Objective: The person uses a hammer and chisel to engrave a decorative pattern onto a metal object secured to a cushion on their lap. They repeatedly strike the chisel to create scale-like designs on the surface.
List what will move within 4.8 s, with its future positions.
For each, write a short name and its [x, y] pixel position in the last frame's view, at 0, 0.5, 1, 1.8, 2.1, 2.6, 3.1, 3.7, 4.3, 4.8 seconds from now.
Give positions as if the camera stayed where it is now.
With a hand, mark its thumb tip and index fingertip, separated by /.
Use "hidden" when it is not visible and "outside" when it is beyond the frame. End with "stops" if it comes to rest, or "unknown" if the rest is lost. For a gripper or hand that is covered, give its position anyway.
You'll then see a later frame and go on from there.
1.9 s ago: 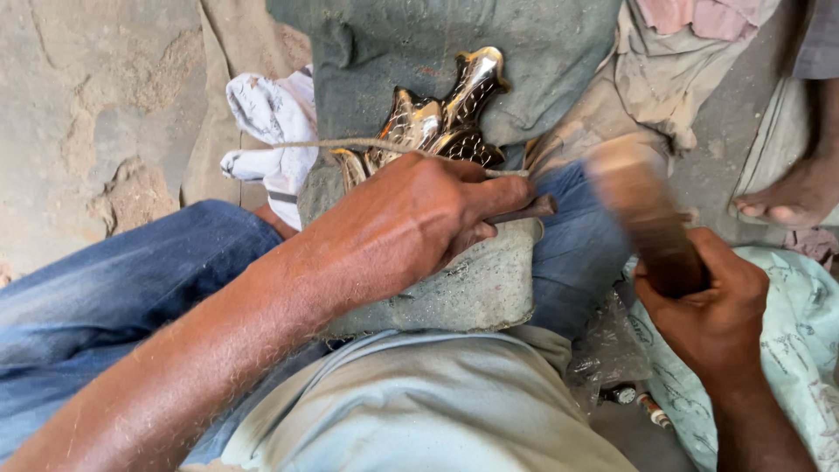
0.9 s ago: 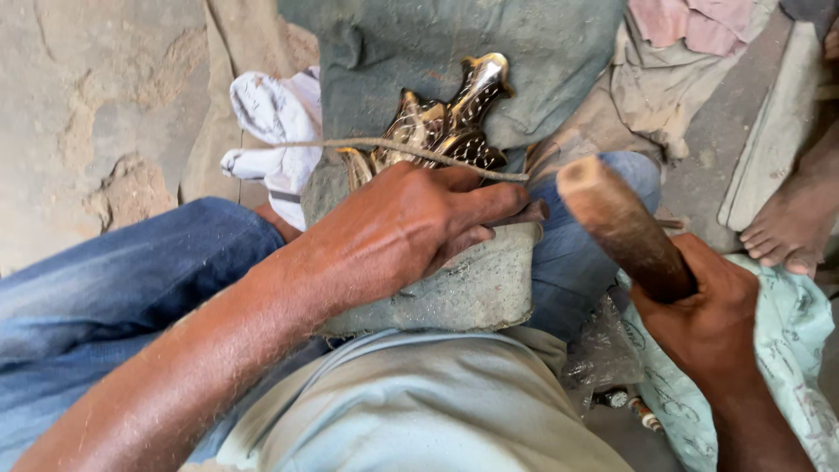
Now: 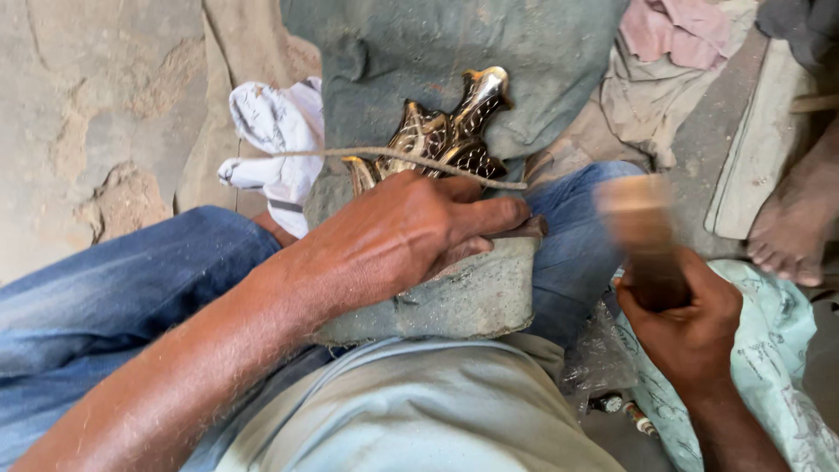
wooden mallet stick: [648, 249] [689, 258] [730, 266] [677, 265] [681, 268] [614, 287] [656, 333] [689, 243] [618, 163] [587, 147]
small steel chisel: [516, 231] [513, 234] [512, 236] [520, 231] [518, 230] [534, 244] [495, 213] [446, 173] [479, 183] [483, 190]
left hand: [492, 250]/[530, 216] [493, 255]/[540, 222] [489, 254]/[541, 226] [507, 248]/[553, 216] [507, 251]/[555, 222] [505, 253]/[567, 237] [507, 393]/[515, 358] [446, 209]/[441, 174] [471, 217]/[488, 160] [467, 221]/[488, 166]
right hand: [622, 280]/[640, 270] [622, 286]/[643, 269] [621, 286]/[647, 275] [606, 315]/[630, 294] [607, 311]/[629, 303] [591, 308]/[612, 305] [596, 323]/[633, 295] [629, 256]/[642, 240] [636, 222]/[639, 169] [598, 210]/[608, 166]

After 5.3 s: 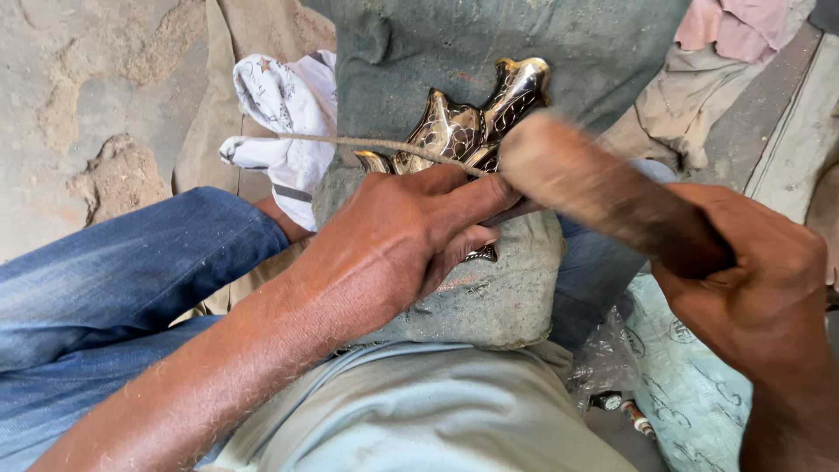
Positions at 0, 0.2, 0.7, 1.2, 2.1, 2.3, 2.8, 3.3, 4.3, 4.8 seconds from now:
wooden mallet stick: [623, 199] [638, 206] [782, 190] [788, 198] [732, 326] [766, 237] [588, 176] [573, 139] [826, 171] [814, 150]
small steel chisel: [509, 212] [512, 209] [515, 208] [517, 214] [472, 183] [488, 200] [480, 209] [487, 203] stops
left hand: [491, 238]/[511, 191] [494, 235]/[525, 182] [493, 239]/[524, 178] [498, 237]/[539, 183] [474, 227]/[470, 178] [473, 236]/[483, 187] [475, 241]/[489, 181] [475, 239]/[486, 187] [473, 232]/[480, 181] [477, 236]/[485, 179]
right hand: [634, 246]/[646, 195] [658, 255]/[660, 215] [658, 258]/[679, 219] [655, 261]/[673, 225] [650, 301]/[771, 260] [629, 255]/[713, 188] [615, 255]/[630, 136] [617, 243]/[647, 152] [694, 263]/[742, 187] [698, 259]/[735, 213]

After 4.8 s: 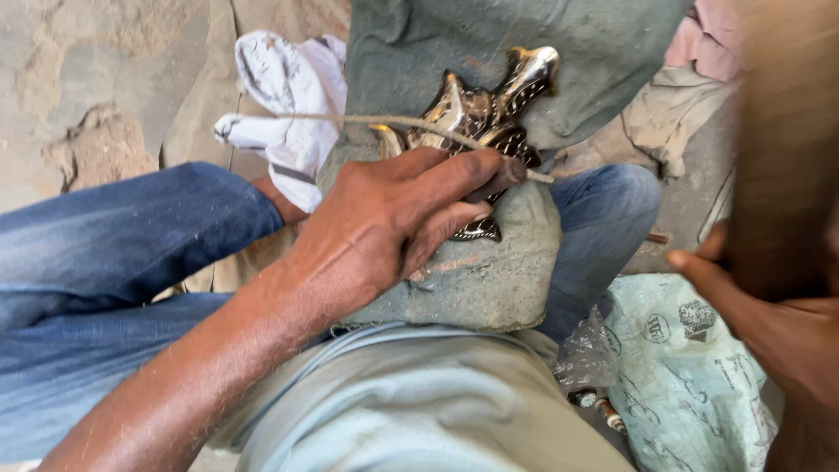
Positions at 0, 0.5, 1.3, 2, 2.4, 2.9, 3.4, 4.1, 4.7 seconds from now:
wooden mallet stick: [787, 157] [661, 211] [750, 200] [779, 280] [747, 252] [707, 171] [610, 233] [678, 215] [673, 199]
small steel chisel: [493, 184] [490, 187] [494, 198] [449, 162] [443, 190] [463, 197] [457, 214] [467, 199] [470, 195]
left hand: [485, 216]/[496, 161] [484, 216]/[495, 166] [487, 230]/[502, 180] [454, 204]/[447, 154] [450, 225]/[443, 195] [451, 231]/[467, 186] [450, 235]/[460, 201] [452, 228]/[471, 183] [455, 225]/[473, 176]
right hand: [680, 256]/[715, 214] [665, 261]/[692, 218] [683, 281]/[736, 216] [709, 260]/[783, 210] [656, 284]/[712, 210] [658, 266]/[694, 180] [658, 284]/[671, 205] [662, 279]/[679, 234] [646, 268]/[673, 227]

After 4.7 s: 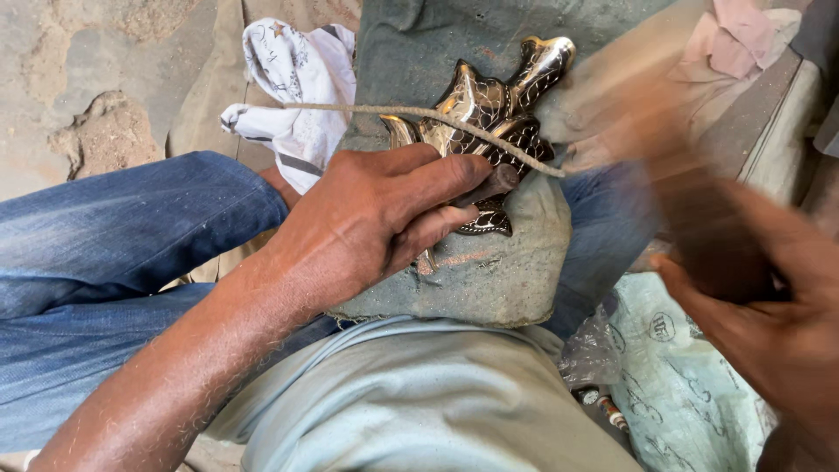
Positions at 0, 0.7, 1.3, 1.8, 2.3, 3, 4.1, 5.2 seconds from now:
wooden mallet stick: [688, 197] [785, 231] [705, 226] [832, 242] outside [653, 253] [693, 302] [636, 331]
small steel chisel: [482, 189] [513, 187] [522, 195] [523, 197] [525, 197] [533, 228] [544, 214] [556, 252]
left hand: [467, 220]/[486, 170] [513, 219]/[516, 180] [510, 232]/[528, 181] [513, 228]/[536, 181] [515, 227]/[540, 183] [501, 246]/[521, 226] [522, 241]/[564, 196] [532, 269]/[592, 250]
right hand: [658, 266]/[687, 225] [696, 256]/[757, 191] [669, 300]/[705, 220] [688, 263]/[740, 203] [683, 282]/[756, 212] [664, 293]/[704, 237] [573, 334]/[603, 311] [569, 342]/[592, 329]

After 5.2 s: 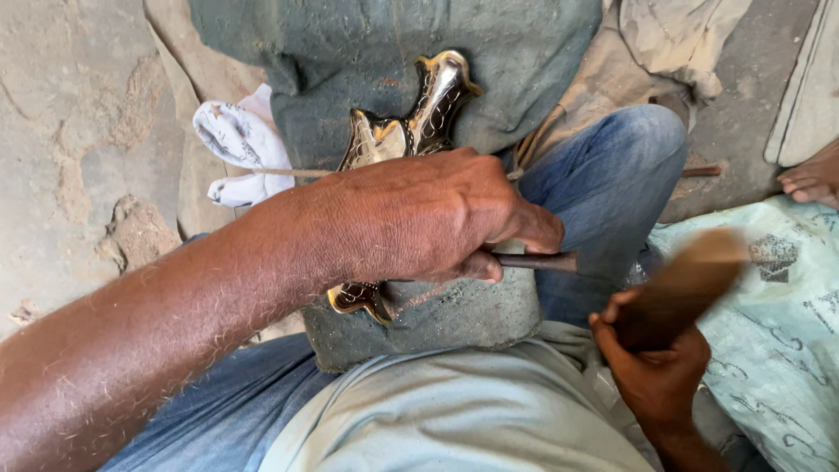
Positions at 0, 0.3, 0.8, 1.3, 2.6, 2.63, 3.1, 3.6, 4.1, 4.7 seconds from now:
wooden mallet stick: [671, 295] [714, 287] [676, 282] [675, 281] [723, 271] [702, 269] [710, 266] [624, 266] [678, 265] [680, 266]
small steel chisel: [518, 261] [523, 255] [522, 255] [524, 250] [524, 241] [523, 241] [525, 239] stops
left hand: [494, 286]/[559, 248] [509, 282]/[570, 239] [510, 286]/[580, 244] [504, 279]/[577, 232] [505, 276]/[570, 228] [504, 275]/[565, 228] [503, 269]/[560, 222] [511, 271]/[557, 224] [510, 267]/[556, 220] [507, 262]/[554, 217]
right hand: [598, 320]/[619, 302] [599, 320]/[623, 298] [596, 317]/[614, 291] [602, 316]/[617, 290] [606, 314]/[622, 281] [604, 315]/[618, 284] [601, 310]/[620, 278] [602, 313]/[613, 279] [603, 310]/[618, 271] [600, 311]/[618, 274]

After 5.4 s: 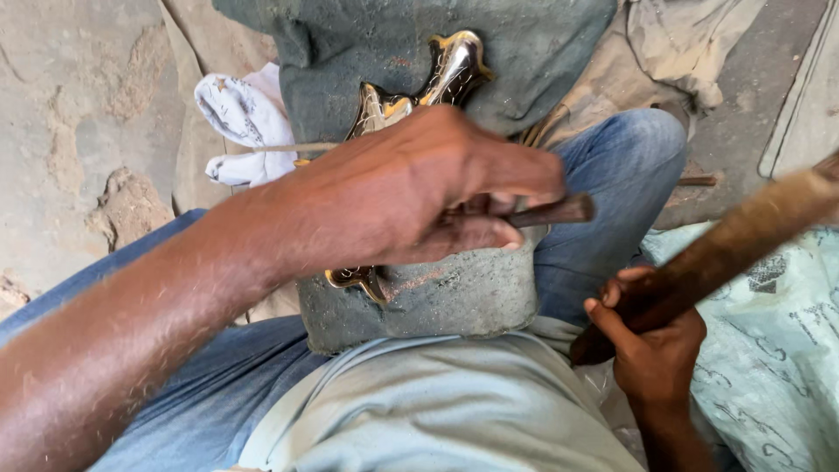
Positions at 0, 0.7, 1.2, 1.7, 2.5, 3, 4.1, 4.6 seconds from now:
wooden mallet stick: [708, 262] [702, 255] [640, 276] [743, 282] [676, 253] [743, 230] [707, 158] [631, 158]
small steel chisel: [524, 216] [512, 236] [506, 236] [506, 239] [509, 196] [477, 189] [426, 216] [344, 207]
left hand: [525, 250]/[532, 212] [493, 259]/[540, 225] [498, 257]/[550, 221] [486, 263]/[544, 228] [503, 230]/[538, 167] [468, 225]/[470, 180] [438, 246]/[424, 196] [371, 221]/[341, 203]
right hand: [589, 303]/[615, 278] [632, 320]/[661, 297] [612, 317]/[638, 306] [608, 309]/[631, 300] [606, 291]/[625, 259] [619, 291]/[654, 250] [660, 214]/[698, 175] [586, 183]/[605, 178]

